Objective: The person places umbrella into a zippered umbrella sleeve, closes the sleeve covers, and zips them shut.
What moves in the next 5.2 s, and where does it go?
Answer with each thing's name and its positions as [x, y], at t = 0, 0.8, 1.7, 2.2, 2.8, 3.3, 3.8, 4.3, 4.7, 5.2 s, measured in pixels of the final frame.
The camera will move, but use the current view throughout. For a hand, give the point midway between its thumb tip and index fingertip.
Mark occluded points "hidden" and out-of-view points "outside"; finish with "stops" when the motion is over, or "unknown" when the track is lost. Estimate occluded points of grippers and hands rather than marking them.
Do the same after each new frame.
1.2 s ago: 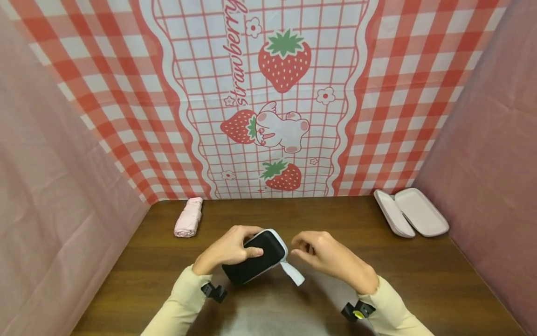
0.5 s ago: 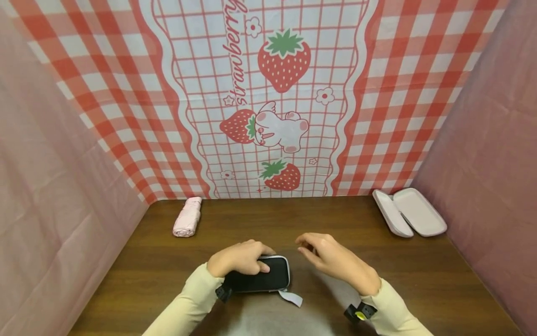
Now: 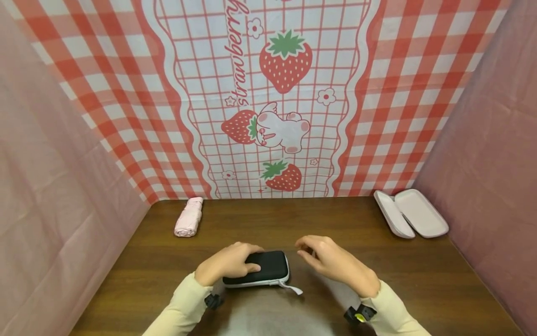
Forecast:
black zippered umbrella case: [256, 268] [256, 268] [259, 253] [259, 240] [259, 230] [259, 227] [258, 221] [258, 216] stops
left hand: [268, 258] [245, 265] [252, 238] [254, 224] [256, 219] [257, 215] [257, 210] [256, 206] stops
right hand: [301, 249] [284, 256] [279, 264] [274, 254] [270, 246] [269, 241] [266, 235] [265, 230] stops

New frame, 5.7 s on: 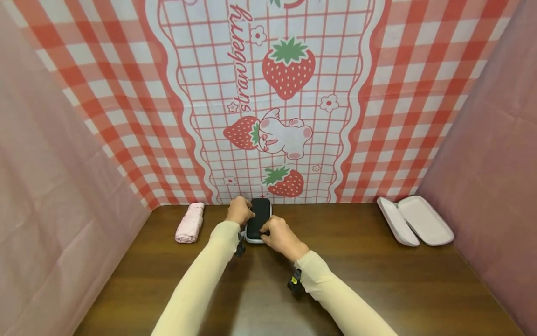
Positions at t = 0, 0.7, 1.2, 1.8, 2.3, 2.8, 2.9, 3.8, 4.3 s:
pink zippered umbrella case with white lining: [415, 221] [415, 221] [415, 221] [415, 221] [415, 221] [410, 221] [409, 221] [380, 231] [366, 234]
left hand: [259, 209] [268, 212] [299, 207] [333, 201] [350, 207] [353, 218] [352, 219] [355, 244] [356, 249]
right hand: [265, 233] [291, 225] [336, 203] [390, 190] [424, 204] [440, 223] [440, 224] [412, 228] [395, 227]

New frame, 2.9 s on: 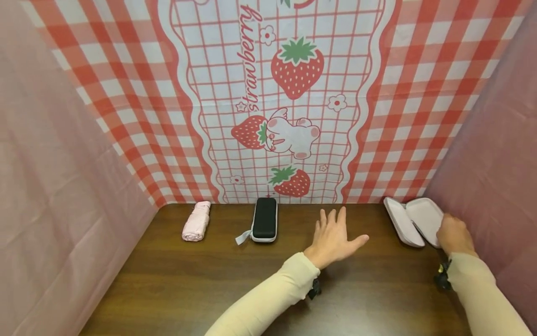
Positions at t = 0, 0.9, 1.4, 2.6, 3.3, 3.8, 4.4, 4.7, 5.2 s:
pink zippered umbrella case with white lining: [418, 222] [389, 231] [374, 234] [364, 250] [350, 257] [340, 263] [320, 272] [314, 274] [307, 279]
left hand: [359, 220] [362, 245] [363, 250] [349, 258] [334, 266] [321, 272] [301, 282] [294, 286] [287, 295]
right hand: [449, 226] [420, 230] [402, 228] [386, 242] [373, 250] [363, 257] [347, 264] [340, 263] [332, 270]

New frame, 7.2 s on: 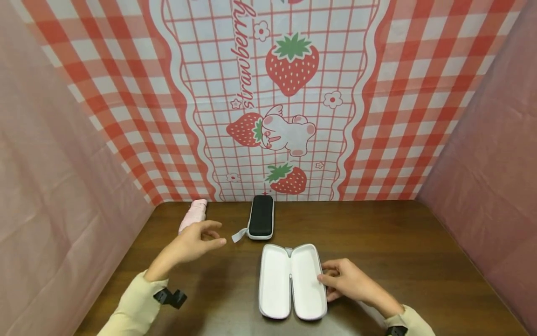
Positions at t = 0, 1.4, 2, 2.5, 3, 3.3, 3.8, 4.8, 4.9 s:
folded pink umbrella: [194, 216] [195, 220] [201, 221] [205, 223] [209, 229] [209, 232] [207, 237] [258, 267] [260, 268]
left hand: [230, 233] [197, 215] [206, 222] [210, 224] [213, 226] [213, 232] [214, 236] [259, 267] [263, 267]

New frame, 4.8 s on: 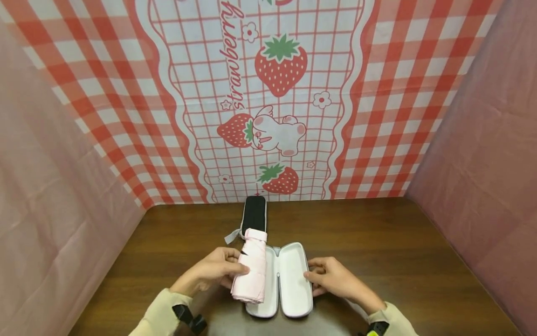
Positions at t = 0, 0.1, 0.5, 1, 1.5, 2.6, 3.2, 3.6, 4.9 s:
folded pink umbrella: [251, 267] [252, 268] [255, 273] [258, 278] [262, 279] [264, 277] [266, 277] [269, 276] hidden
left hand: [252, 267] [256, 268] [258, 272] [260, 272] [262, 273] [257, 271] [258, 268] [261, 267] [272, 259]
right hand: [309, 269] [310, 268] [308, 267] [307, 267] [308, 266] [308, 262] [304, 258] [301, 255] [293, 262]

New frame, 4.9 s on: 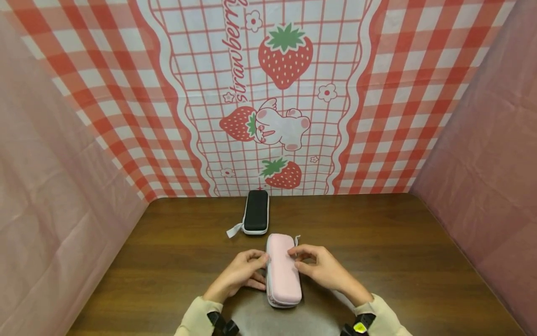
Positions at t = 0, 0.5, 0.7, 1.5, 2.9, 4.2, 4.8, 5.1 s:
pink zippered umbrella case with white lining: [283, 270] [282, 270] [282, 271] [283, 271] [277, 235] [273, 238] stops
left hand: [274, 254] [277, 260] [278, 264] [279, 266] [276, 228] stops
right hand: [295, 258] [293, 259] [293, 259] [300, 257] [296, 222] [298, 229] stops

